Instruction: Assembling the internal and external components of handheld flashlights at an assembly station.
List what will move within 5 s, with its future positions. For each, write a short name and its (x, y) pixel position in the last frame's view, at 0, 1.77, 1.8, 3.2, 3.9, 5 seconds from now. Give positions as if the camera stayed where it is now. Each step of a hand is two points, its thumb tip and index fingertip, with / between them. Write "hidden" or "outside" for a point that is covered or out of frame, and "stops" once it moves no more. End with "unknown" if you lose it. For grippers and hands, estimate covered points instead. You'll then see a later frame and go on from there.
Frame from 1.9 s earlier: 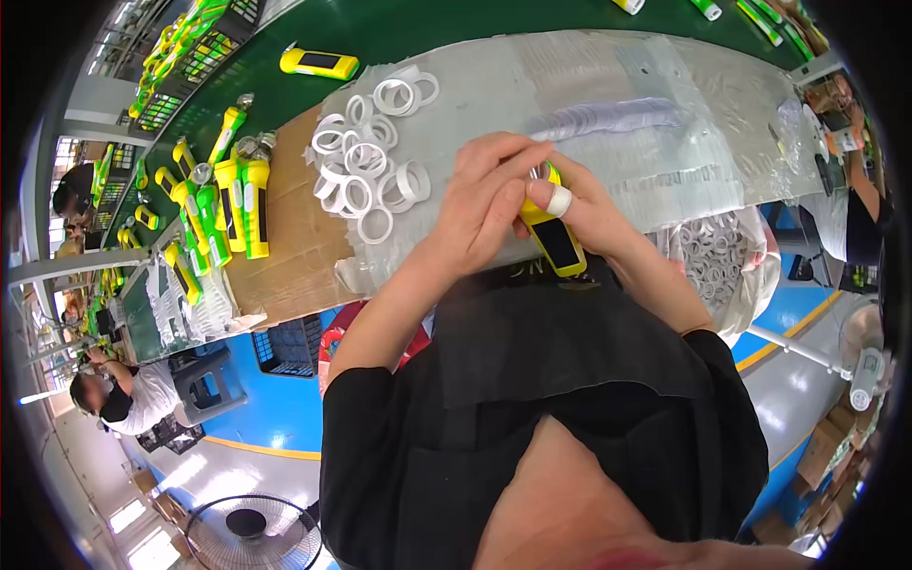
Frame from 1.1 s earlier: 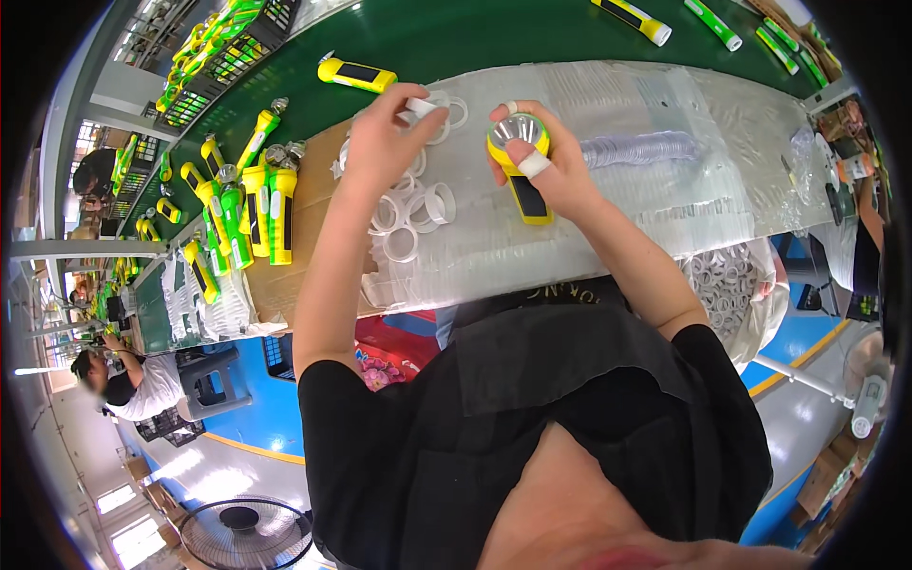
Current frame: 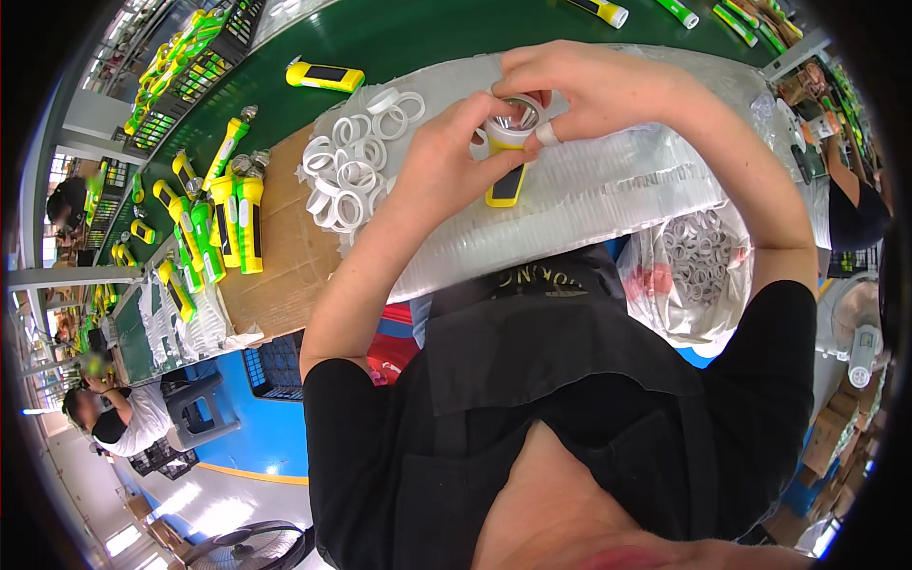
yellow and green flashlight: (507, 165) (461, 38) (463, 38) (533, 82) (535, 159) (532, 170)
white plastic ring: (513, 118) (490, 26) (492, 26) (524, 30) (514, 127) (515, 128)
left hand: (531, 153)/(512, 114) (473, 71)/(456, 41) (473, 72)/(455, 42) (527, 90)/(509, 82) (547, 144)/(530, 114) (544, 139)/(539, 119)
right hand: (538, 134)/(522, 104) (485, 14)/(483, 17) (486, 16)/(483, 19) (503, 117)/(499, 106) (499, 207)/(495, 180) (498, 211)/(497, 185)

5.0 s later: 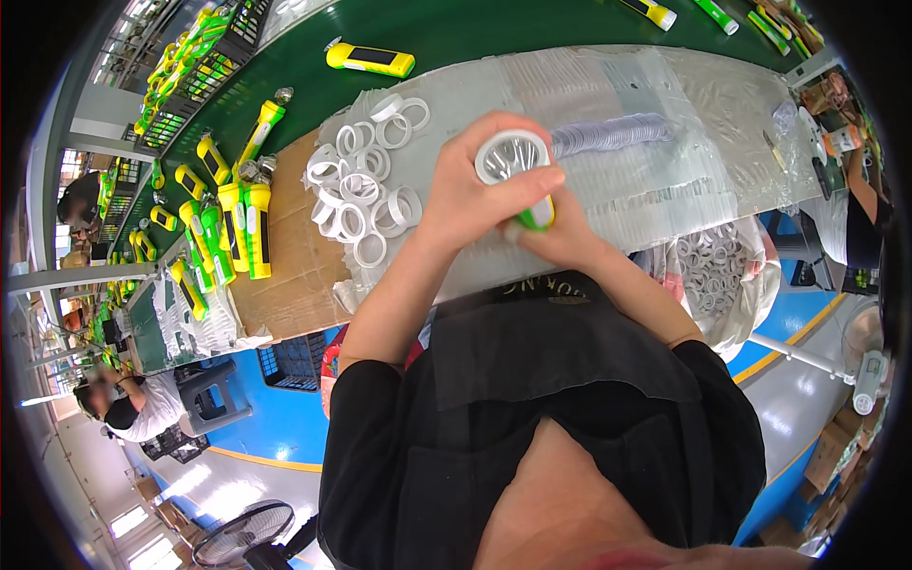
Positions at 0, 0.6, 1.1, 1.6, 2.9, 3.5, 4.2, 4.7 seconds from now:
yellow and green flashlight: (530, 202) (552, 256) (521, 191) (521, 178) (584, 1) (619, 10) stops
yellow and green flashlight: (369, 60) (369, 60) (369, 60) (369, 60) (396, 44) (555, 185) (523, 264) (578, 237)
white plastic ring: (513, 157) (508, 188) (482, 142) (498, 119) (599, 28) (636, 26) stops
left hand: (547, 163)/(545, 136) (449, 211)/(546, 189) (468, 158)/(523, 128) (479, 85)/(512, 97) (441, 40)/(430, 44) (511, 126)/(510, 98) (491, 206)/(527, 194) (528, 169)/(516, 129)
right hand: (503, 225)/(503, 198) (575, 270)/(525, 309) (485, 245)/(498, 195) (517, 190)/(504, 173) (611, 10)/outside (545, 169)/(519, 153) (502, 227)/(487, 195) (577, 187)/(555, 168)

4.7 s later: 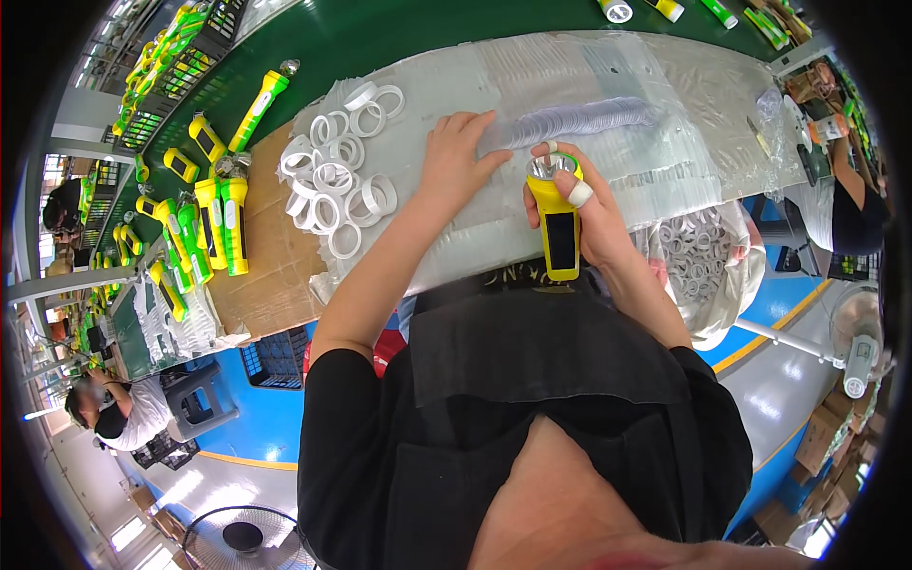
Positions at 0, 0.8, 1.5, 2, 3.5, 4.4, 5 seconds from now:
yellow and green flashlight: (557, 217) (464, 223) (427, 138) (436, 158) (466, 164) outside outside
yellow and green flashlight: (258, 111) (258, 111) (258, 111) (258, 111) (258, 111) (303, 74) (506, 117)
white plastic ring: (361, 95) (361, 95) (357, 62) (406, 109) (488, 108) (608, 9) outside
left hand: (506, 153)/(493, 114) (446, 172)/(477, 142) (364, 72)/(354, 49) (424, 148)/(418, 111) (507, 142)/(477, 66) (313, 91)/(287, 70) (453, 95)/(442, 86)
right hand: (555, 167)/(533, 149) (462, 158)/(443, 148) (419, 118)/(409, 93) (429, 122)/(413, 81) (498, 125)/(496, 76) outside (513, 97)/(488, 93)

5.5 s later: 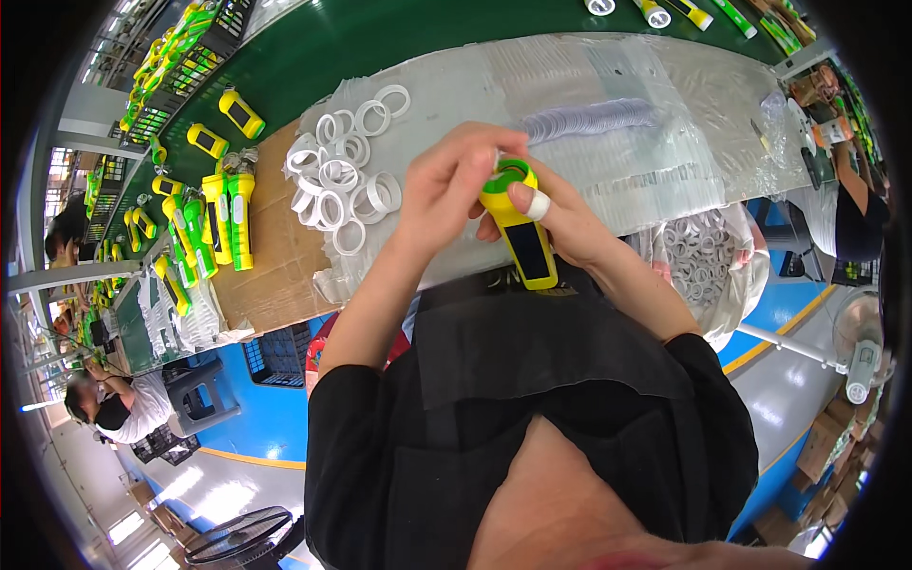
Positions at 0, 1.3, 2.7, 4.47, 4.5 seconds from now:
yellow and green flashlight: (522, 228) (505, 222) (460, 149) (478, 161) (479, 162)
white plastic ring: (372, 117) (372, 117) (435, 94) (485, 101) (487, 104)
left hand: (482, 147)/(514, 144) (464, 177)/(493, 143) (448, 131)/(437, 100) (501, 125)/(478, 94) (503, 126)/(479, 95)
right hand: (511, 178)/(485, 165) (475, 178)/(459, 164) (454, 102)/(439, 50) (477, 115)/(501, 71) (478, 114)/(499, 71)

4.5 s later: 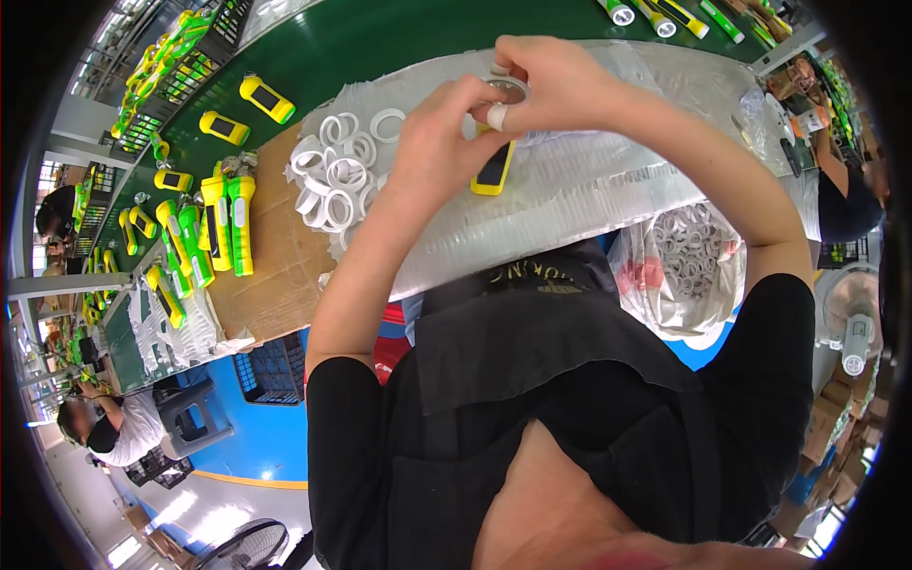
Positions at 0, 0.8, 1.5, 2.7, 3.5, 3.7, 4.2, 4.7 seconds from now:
yellow and green flashlight: (494, 157) (493, 207) (518, 219) (511, 207) (512, 241) (506, 185) (516, 186) (500, 120)
white plastic ring: (500, 103) (473, 144) (498, 172) (503, 175) (498, 187) (485, 156) (522, 127) (505, 112)
left hand: (513, 125)/(492, 95) (515, 150)/(498, 102) (536, 194)/(538, 151) (540, 193)/(539, 153) (519, 234)/(543, 170) (516, 197)/(521, 137) (540, 165)/(514, 102) (508, 138)/(500, 76)
right hand: (490, 113)/(509, 74) (481, 252)/(467, 230) (487, 245)/(481, 206) (483, 227)/(478, 182) (480, 265)/(471, 226) (482, 214)/(482, 151) (493, 209)/(474, 173) (516, 154)/(520, 92)

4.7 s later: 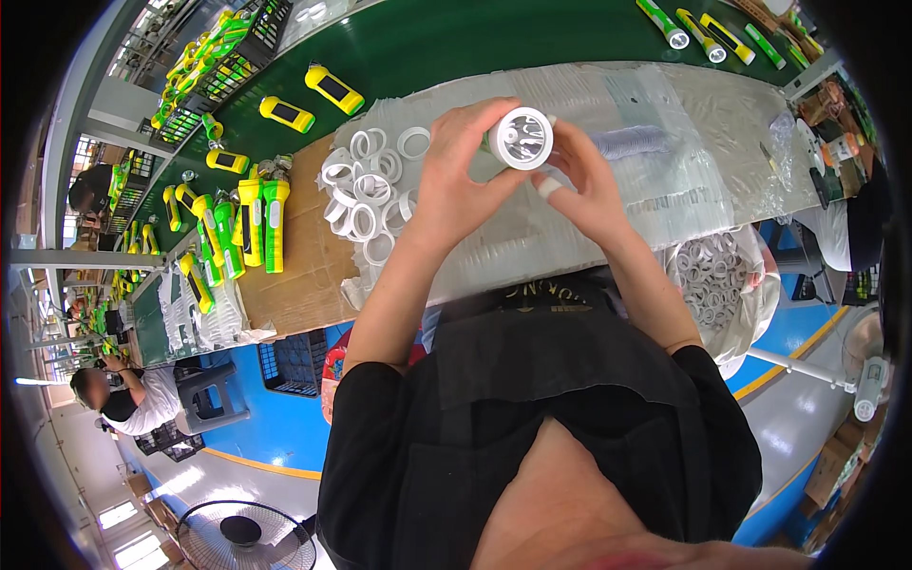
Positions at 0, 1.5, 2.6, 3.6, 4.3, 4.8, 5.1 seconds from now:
yellow and green flashlight: (519, 145) (646, 23) stops
yellow and green flashlight: (333, 88) (539, 234) (572, 235) (547, 242) (497, 173) stops
white plastic ring: (523, 138) (661, 41) stops
white plastic ring: (413, 142) (413, 142) (413, 142) (413, 142) (417, 134) (469, 121) (478, 126)
left hand: (526, 163)/(516, 104) (509, 131)/(534, 124) (558, 178)/(562, 143) (517, 208)/(543, 177) (422, 145)/(430, 110) (480, 159)/(471, 128) (488, 163)/(479, 133)
right hand: (534, 178)/(541, 117) (515, 206)/(496, 184) (565, 181)/(550, 168) (520, 215)/(504, 196) (476, 150)/(469, 127) (477, 144)/(464, 116) (501, 123)/(487, 77)

